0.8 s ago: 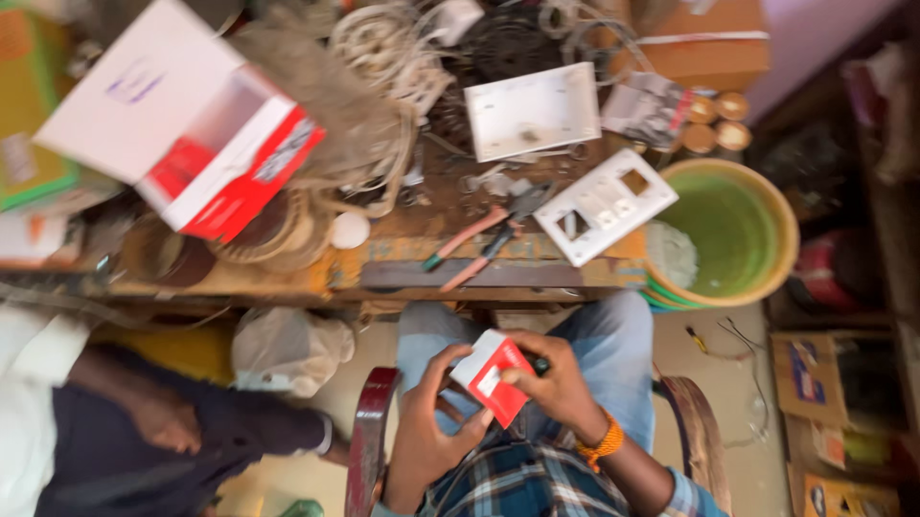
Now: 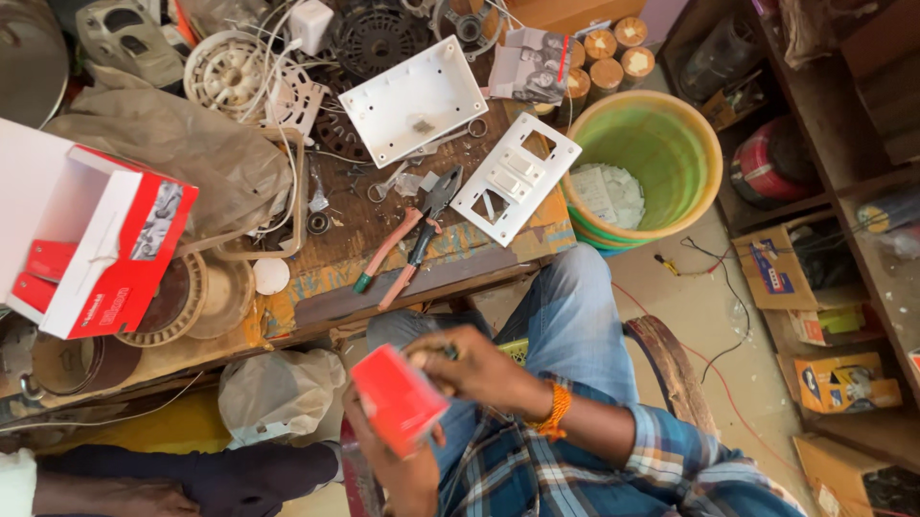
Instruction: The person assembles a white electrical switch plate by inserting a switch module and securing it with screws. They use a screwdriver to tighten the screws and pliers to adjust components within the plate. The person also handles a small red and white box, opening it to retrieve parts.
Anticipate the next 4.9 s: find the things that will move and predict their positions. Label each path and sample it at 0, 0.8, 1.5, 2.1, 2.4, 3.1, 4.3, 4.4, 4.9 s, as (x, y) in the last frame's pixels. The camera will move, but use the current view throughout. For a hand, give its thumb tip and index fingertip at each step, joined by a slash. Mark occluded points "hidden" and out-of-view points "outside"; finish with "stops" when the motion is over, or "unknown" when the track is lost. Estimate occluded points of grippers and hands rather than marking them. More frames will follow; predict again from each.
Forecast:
small red and white box: (398, 398) (412, 386) (434, 346) (442, 324) (468, 310) (468, 380) (387, 232) (367, 210) (315, 23)
green-handled screwdriver: (446, 353) (462, 396) (483, 353) (510, 324) (524, 298) (501, 322) (436, 237) (410, 213) outside
left hand: (407, 394)/(370, 367) (410, 398)/(344, 346) (437, 357)/(412, 325) (406, 348)/(390, 310) (424, 348)/(420, 306) (430, 353)/(423, 332) (327, 259)/(370, 209) (301, 232)/(354, 189) (367, 185)/(356, 172)
right hand: (431, 358)/(416, 362) (439, 349)/(433, 396) (456, 363)/(455, 313) (470, 334)/(473, 289) (487, 302)/(485, 273) (482, 336)/(459, 332) (407, 283)/(399, 177) (384, 261)/(365, 153) (360, 50)/outside

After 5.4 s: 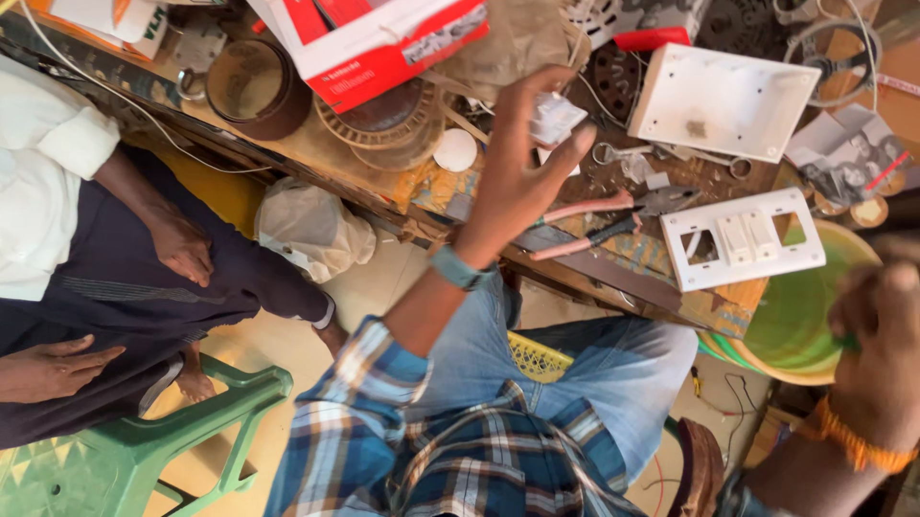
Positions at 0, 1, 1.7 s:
green-handled screwdriver: (848, 339) (631, 349) (609, 268)
small grey-white switch module: (555, 121) (564, 230) (549, 242)
left hand: (574, 132)/(564, 91) (574, 263)/(572, 205) (540, 268)/(568, 214)
right hand: (867, 276)/(845, 272) (628, 362)/(626, 332) (597, 277)/(612, 251)

